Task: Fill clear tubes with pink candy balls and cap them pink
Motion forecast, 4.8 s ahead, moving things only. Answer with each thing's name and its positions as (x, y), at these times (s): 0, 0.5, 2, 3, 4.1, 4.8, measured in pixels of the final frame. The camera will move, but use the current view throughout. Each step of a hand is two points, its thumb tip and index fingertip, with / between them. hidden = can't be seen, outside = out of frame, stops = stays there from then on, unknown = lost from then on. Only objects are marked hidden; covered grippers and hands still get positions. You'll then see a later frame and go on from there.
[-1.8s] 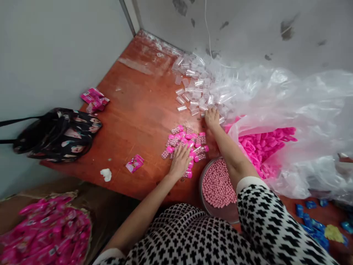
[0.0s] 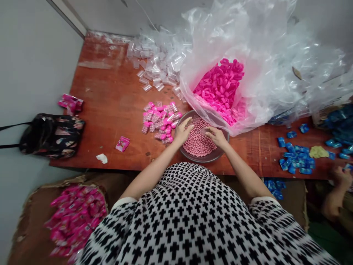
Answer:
clear plastic tube: (189, 124) (175, 132) (191, 131) (199, 132) (195, 143) (191, 137)
clear plastic tube: (206, 131) (202, 123) stops
pink plastic cap: hidden hidden (234, 101) (204, 125) (201, 142) (194, 131)
left hand: (194, 124)/(192, 117) (178, 132)/(178, 126) (195, 130)/(196, 127) (203, 134)/(205, 129) (199, 147)/(197, 151) (194, 136)/(195, 133)
right hand: (206, 133)/(203, 130) (189, 142)/(187, 140) (233, 101)/(230, 101) (206, 133)/(203, 128) (199, 150)/(191, 135) (190, 144)/(192, 126)

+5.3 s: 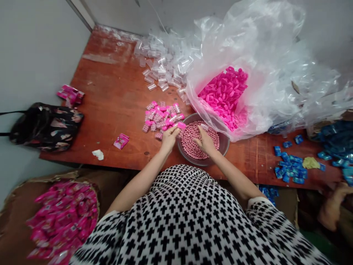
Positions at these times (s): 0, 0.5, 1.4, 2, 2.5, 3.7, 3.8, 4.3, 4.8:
clear plastic tube: (179, 133) (166, 128) stops
clear plastic tube: (205, 127) (200, 126) (194, 140) (179, 138) (192, 139) (198, 140) (199, 139) (198, 140) (197, 136)
pink plastic cap: (184, 129) (173, 126) stops
right hand: (195, 138)/(198, 126) (198, 132)/(196, 131) (197, 141)/(195, 135) (189, 144)/(188, 144) (196, 141)/(193, 137) (204, 137)/(202, 135) (203, 139)/(200, 135) (201, 138)/(198, 134) (213, 137)/(212, 133)

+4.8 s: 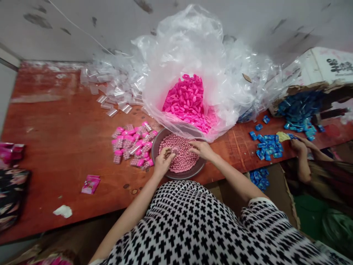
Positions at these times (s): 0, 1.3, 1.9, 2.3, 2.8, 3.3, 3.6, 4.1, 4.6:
clear plastic tube: (172, 152) (171, 138) (171, 150) (174, 150) (181, 151) (177, 155) (178, 157) (168, 155) (164, 159)
pink plastic cap: hidden (183, 129) (177, 146) (180, 146) (187, 148) (181, 151) (182, 154) (174, 151) (168, 156)
left hand: (175, 154)/(173, 148) (172, 139)/(173, 135) (170, 149)/(170, 146) (174, 152)/(173, 148) (180, 155)/(180, 149) (178, 156)/(180, 150) (179, 158)/(182, 154) (170, 156)/(171, 150) (166, 158)/(169, 153)
right hand: (189, 146)/(187, 142) (188, 124)/(191, 121) (178, 152)/(176, 145) (183, 152)/(179, 144) (189, 151)/(185, 145) (184, 155)/(178, 148) (186, 157)/(178, 151) (185, 153)/(181, 148) (166, 154)/(165, 156)

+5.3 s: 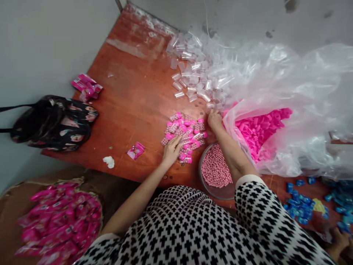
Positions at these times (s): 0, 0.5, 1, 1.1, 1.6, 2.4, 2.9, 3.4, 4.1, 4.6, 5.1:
clear plastic tube: (211, 110) (208, 117) (223, 162) (226, 166) (206, 166) (231, 173) (227, 169) (229, 162) (232, 159) (236, 168) (240, 172)
pink plastic cap: hidden hidden hidden hidden hidden hidden hidden (260, 124) (267, 119) (254, 170) (248, 170)
left hand: (182, 143)/(183, 136) (188, 147)/(187, 140) (220, 165)/(219, 164) (223, 168)/(221, 168) (210, 168)/(209, 162) (230, 175)/(228, 167) (230, 172)/(228, 165) (233, 164)/(229, 157) (237, 162)/(233, 152) (240, 172)/(236, 162) (244, 176)/(239, 166)
right hand: (211, 113)/(211, 112) (206, 122)/(207, 118) (224, 172)/(223, 156) (224, 172)/(224, 160) (214, 167)/(210, 164) (234, 180)/(233, 170) (234, 179)/(232, 174) (261, 124)/(256, 122) (265, 124)/(261, 121) (256, 178)/(249, 173) (250, 177)/(244, 166)

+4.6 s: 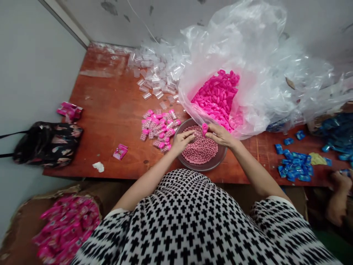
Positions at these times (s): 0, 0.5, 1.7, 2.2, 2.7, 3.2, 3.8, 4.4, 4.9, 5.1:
clear plastic tube: (195, 135) (195, 136) (194, 139) (192, 139) (192, 142) (192, 143) (190, 147) (188, 146) (185, 142) (184, 141)
pink plastic cap: (205, 129) (202, 132) (198, 131) (195, 133) (195, 138) (194, 136) (192, 142) (190, 141) (189, 138) (187, 135)
left hand: (196, 136)/(196, 131) (195, 136)/(197, 132) (193, 140)/(195, 136) (194, 140)/(195, 136) (195, 144)/(197, 146) (193, 143)/(195, 140) (194, 146)/(195, 148) (192, 145)/(192, 151) (188, 142)/(188, 138) (187, 139)/(186, 136)
right hand: (205, 135)/(204, 134) (202, 136)/(200, 131) (200, 140)/(198, 135) (198, 140)/(196, 136) (198, 145)/(197, 144) (195, 143)/(197, 142) (196, 146)/(198, 147) (195, 146)/(196, 146) (192, 145)/(185, 134) (186, 150)/(187, 130)

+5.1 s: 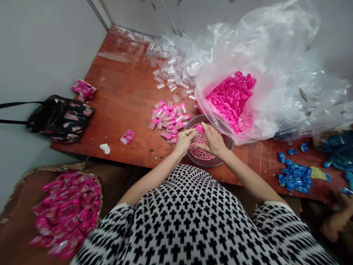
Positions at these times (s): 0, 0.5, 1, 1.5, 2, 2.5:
pink plastic cap: (200, 128) (199, 127) (200, 131) (196, 129) (196, 135) (193, 130)
right hand: (196, 143)/(201, 123) (196, 140)/(198, 123) (199, 138)/(198, 126) (195, 135)/(191, 125) (197, 137)/(192, 132) (190, 143)/(193, 124)

